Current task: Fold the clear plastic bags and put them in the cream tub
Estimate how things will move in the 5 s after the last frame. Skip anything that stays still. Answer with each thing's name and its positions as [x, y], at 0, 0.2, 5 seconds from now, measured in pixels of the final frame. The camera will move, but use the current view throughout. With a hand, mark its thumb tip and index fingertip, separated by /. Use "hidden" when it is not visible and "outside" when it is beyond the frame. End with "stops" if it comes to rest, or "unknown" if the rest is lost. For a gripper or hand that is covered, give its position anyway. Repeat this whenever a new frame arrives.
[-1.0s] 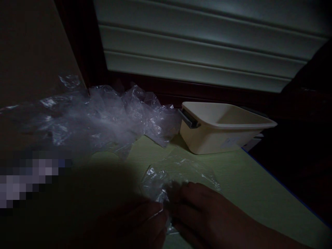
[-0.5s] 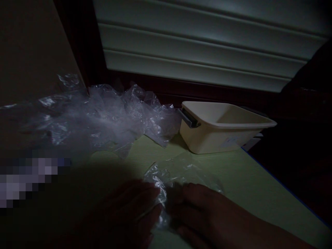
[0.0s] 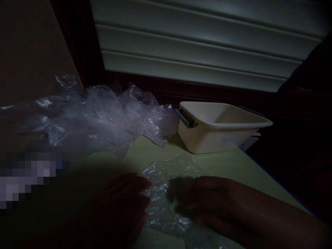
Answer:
clear plastic bag: [171, 197] [173, 198] [176, 192]
left hand: [139, 207]/[148, 208] [152, 224]/[159, 220] unknown
right hand: [194, 224]/[177, 224] [215, 228]/[187, 231] [193, 203]/[182, 203]

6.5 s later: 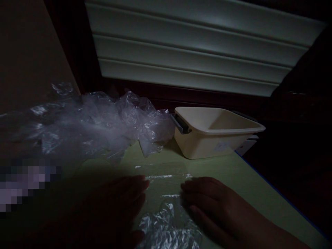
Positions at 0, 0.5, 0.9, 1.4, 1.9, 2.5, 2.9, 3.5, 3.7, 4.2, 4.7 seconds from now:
clear plastic bag: [166, 207] [163, 212] [161, 212] [160, 211] [158, 212] [158, 214] [158, 218] [159, 219] [158, 223] stops
left hand: [138, 227]/[146, 199] [134, 182]/[139, 181] [135, 178]/[139, 175] [137, 178]/[139, 161] [136, 178]/[137, 183] [136, 179]/[138, 184] [137, 179]/[137, 185] [136, 179]/[136, 181] [134, 181]/[137, 184] [130, 184]/[136, 197] [129, 189]/[136, 197]
right hand: [192, 206]/[177, 205] [186, 176]/[180, 173] [174, 168]/[172, 169] [178, 169]/[179, 173] [178, 182]/[176, 166] [181, 176]/[182, 174] [182, 179]/[188, 182] [187, 178]/[191, 181] [187, 181]/[187, 185] [192, 188]/[183, 194] [192, 188]/[180, 188]

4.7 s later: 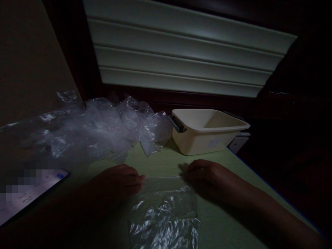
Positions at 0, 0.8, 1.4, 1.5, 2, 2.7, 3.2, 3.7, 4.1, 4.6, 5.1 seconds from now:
left hand: [135, 185]/[142, 192] [131, 185]/[141, 191] [132, 187]/[141, 191] [132, 186]/[142, 191] [147, 184]/[148, 186] [146, 182]/[146, 187] [146, 193]/[146, 190] [145, 189]/[143, 195] [144, 189]/[147, 197] [140, 190]/[150, 194] [144, 191]/[153, 196]
right hand: [191, 181]/[181, 182] [195, 193]/[179, 185] [187, 176]/[186, 175] [188, 177]/[189, 179] [192, 175]/[194, 179] [189, 193]/[186, 175] [191, 190]/[186, 174] [192, 188]/[194, 189] [194, 189]/[193, 189] [198, 188]/[195, 193] [199, 188]/[194, 193]

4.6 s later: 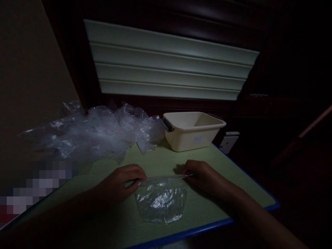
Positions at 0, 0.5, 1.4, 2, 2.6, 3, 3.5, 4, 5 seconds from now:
clear plastic bag: [162, 199] [162, 198] [160, 195] [158, 198] [158, 196] [158, 194] [161, 193] [161, 191] [159, 190]
left hand: [138, 179]/[146, 182] [141, 180]/[148, 184] [141, 178]/[146, 184] [140, 176]/[145, 184] [140, 188]/[148, 189] [124, 198]/[144, 195] [131, 202]/[144, 195] [132, 197]/[144, 195] [141, 182]/[142, 184]
right hand: [186, 176]/[183, 180] [187, 176]/[182, 180] [185, 177]/[178, 181] [176, 190]/[167, 168] outside/[152, 194] [155, 230]/[150, 184] [173, 223]/[166, 182] [179, 187]/[174, 172] [174, 197]/[170, 165]

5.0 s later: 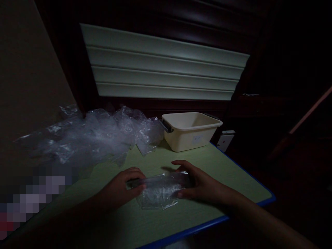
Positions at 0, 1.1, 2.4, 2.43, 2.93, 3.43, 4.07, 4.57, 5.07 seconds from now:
clear plastic bag: [161, 190] [159, 192] [158, 194] [158, 194] [159, 195] [160, 195] [151, 194] [151, 196] [151, 197]
left hand: [142, 184]/[144, 186] [145, 190]/[142, 191] [141, 190]/[142, 195] [141, 191]/[141, 195] [139, 194]/[143, 194] [138, 189]/[139, 198] [132, 192]/[145, 196] [121, 219]/[143, 205] [125, 214]/[144, 206]
right hand: [177, 197]/[171, 165] [175, 191]/[168, 178] [178, 190]/[175, 189] [177, 191]/[174, 189] [179, 188]/[175, 190] [191, 195]/[176, 191] [147, 237]/[143, 191] [150, 238]/[145, 190] [151, 237]/[146, 190]

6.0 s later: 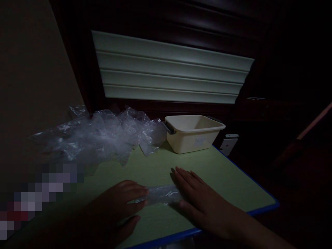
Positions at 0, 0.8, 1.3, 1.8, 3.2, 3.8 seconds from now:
clear plastic bag: [161, 195] [164, 194] [159, 184] [161, 189] [159, 188] [160, 185]
left hand: [131, 211]/[149, 208] [129, 214]/[147, 204] [135, 213]/[155, 203] [136, 212]/[157, 200] [149, 199]/[160, 194] [157, 195]/[160, 200]
right hand: [176, 206]/[173, 175] [182, 211]/[177, 180] [177, 204]/[167, 186] [173, 203]/[163, 194] [170, 204]/[162, 207] [169, 208]/[162, 193]

